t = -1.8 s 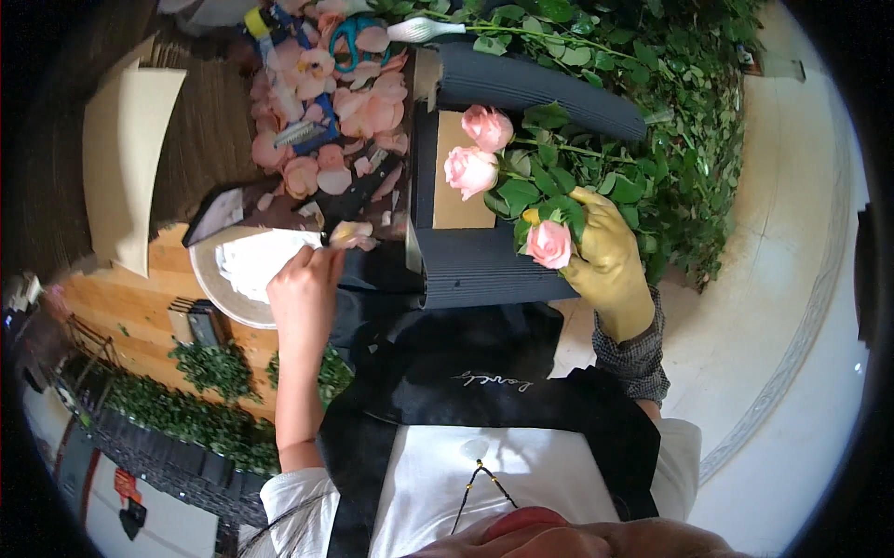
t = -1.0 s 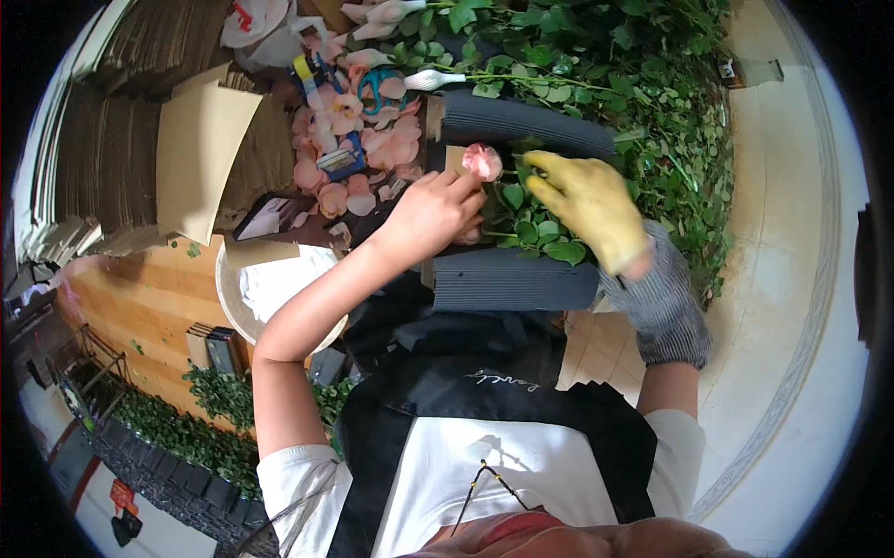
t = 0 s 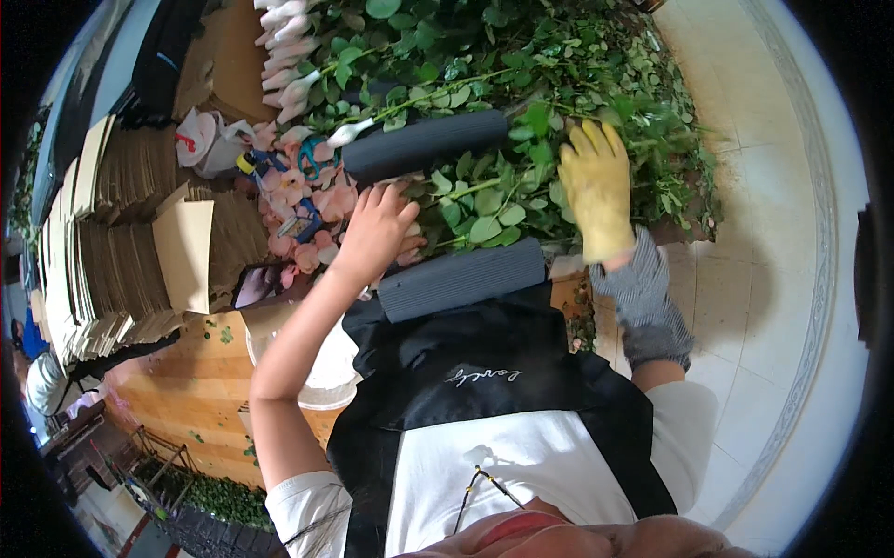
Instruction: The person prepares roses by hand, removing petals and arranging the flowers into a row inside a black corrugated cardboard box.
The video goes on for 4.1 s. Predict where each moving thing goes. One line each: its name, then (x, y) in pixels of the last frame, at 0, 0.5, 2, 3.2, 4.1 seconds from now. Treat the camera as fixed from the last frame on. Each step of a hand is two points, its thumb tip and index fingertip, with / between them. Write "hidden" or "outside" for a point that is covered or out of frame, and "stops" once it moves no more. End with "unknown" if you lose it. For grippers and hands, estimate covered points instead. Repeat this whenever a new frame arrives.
pink rose with leafy stem: hidden hidden (313, 94) (415, 180) (400, 225)
white foam net sleeve: hidden hidden (315, 92) (419, 178) (404, 226)
left hand: (418, 239)/(409, 210) (424, 237)/(410, 209) (429, 238)/(415, 188) (400, 214)/(381, 180) (410, 243)/(368, 217)
right hand: (566, 164)/(565, 151) (540, 179)/(543, 167) (465, 39)/(468, 29) (618, 184)/(602, 160) (442, 238)/(437, 225)

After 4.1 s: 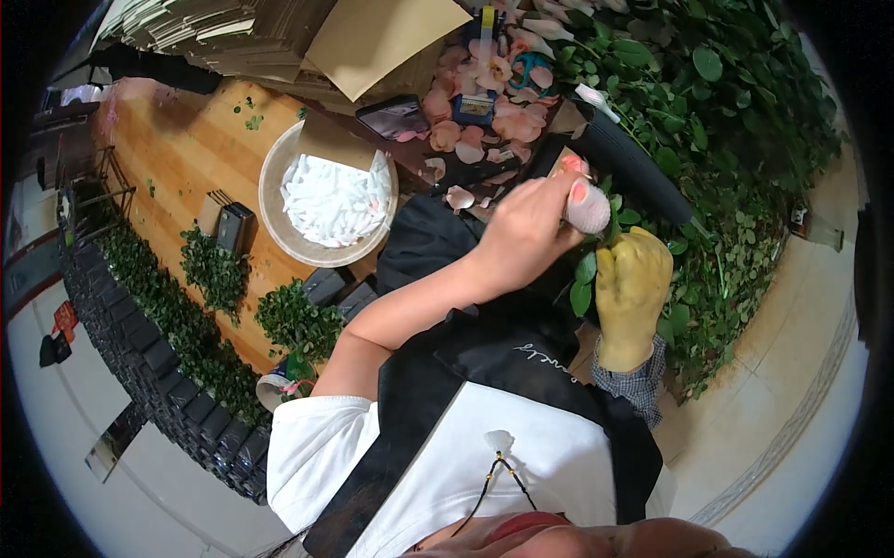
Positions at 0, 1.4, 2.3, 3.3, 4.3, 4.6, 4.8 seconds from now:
pink rose with leafy stem: (587, 206) (642, 258) (627, 261) (626, 278) (604, 279) (601, 270) (599, 273)
left hand: (571, 221)/(580, 179) (619, 278)/(628, 247) (599, 266)/(610, 250) (600, 266)/(610, 253) (576, 222)/(575, 210) (575, 277)/(588, 257) (583, 268)/(598, 250)
right hand: (605, 247)/(614, 237) (619, 271)/(629, 244) (616, 261)/(627, 239) (628, 285)/(621, 254) (612, 287)/(607, 262) (605, 283)/(602, 252) (607, 284)/(602, 256)

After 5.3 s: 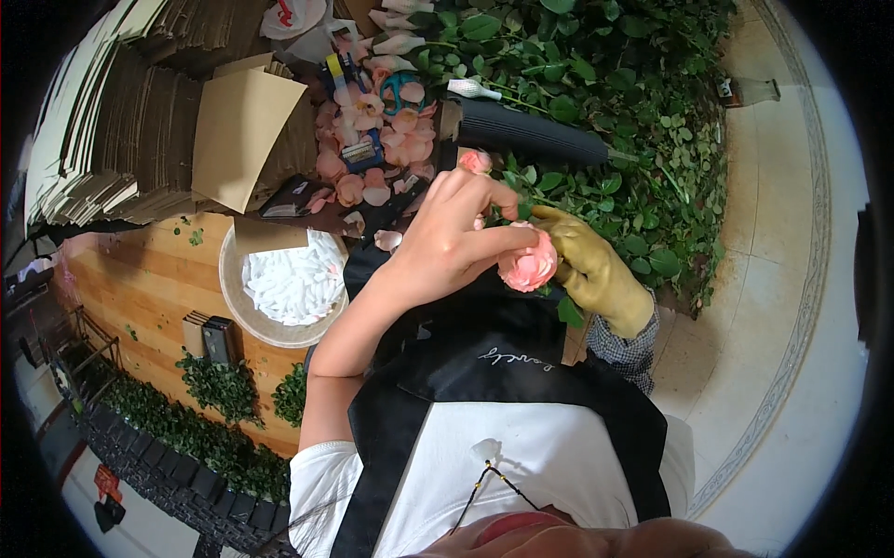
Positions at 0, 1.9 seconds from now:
pink rose with leafy stem: (528, 261) (482, 163)
left hand: (508, 251)/(532, 236) (441, 203)/(443, 200)
right hand: (543, 264)/(525, 247) (498, 189)/(509, 175)

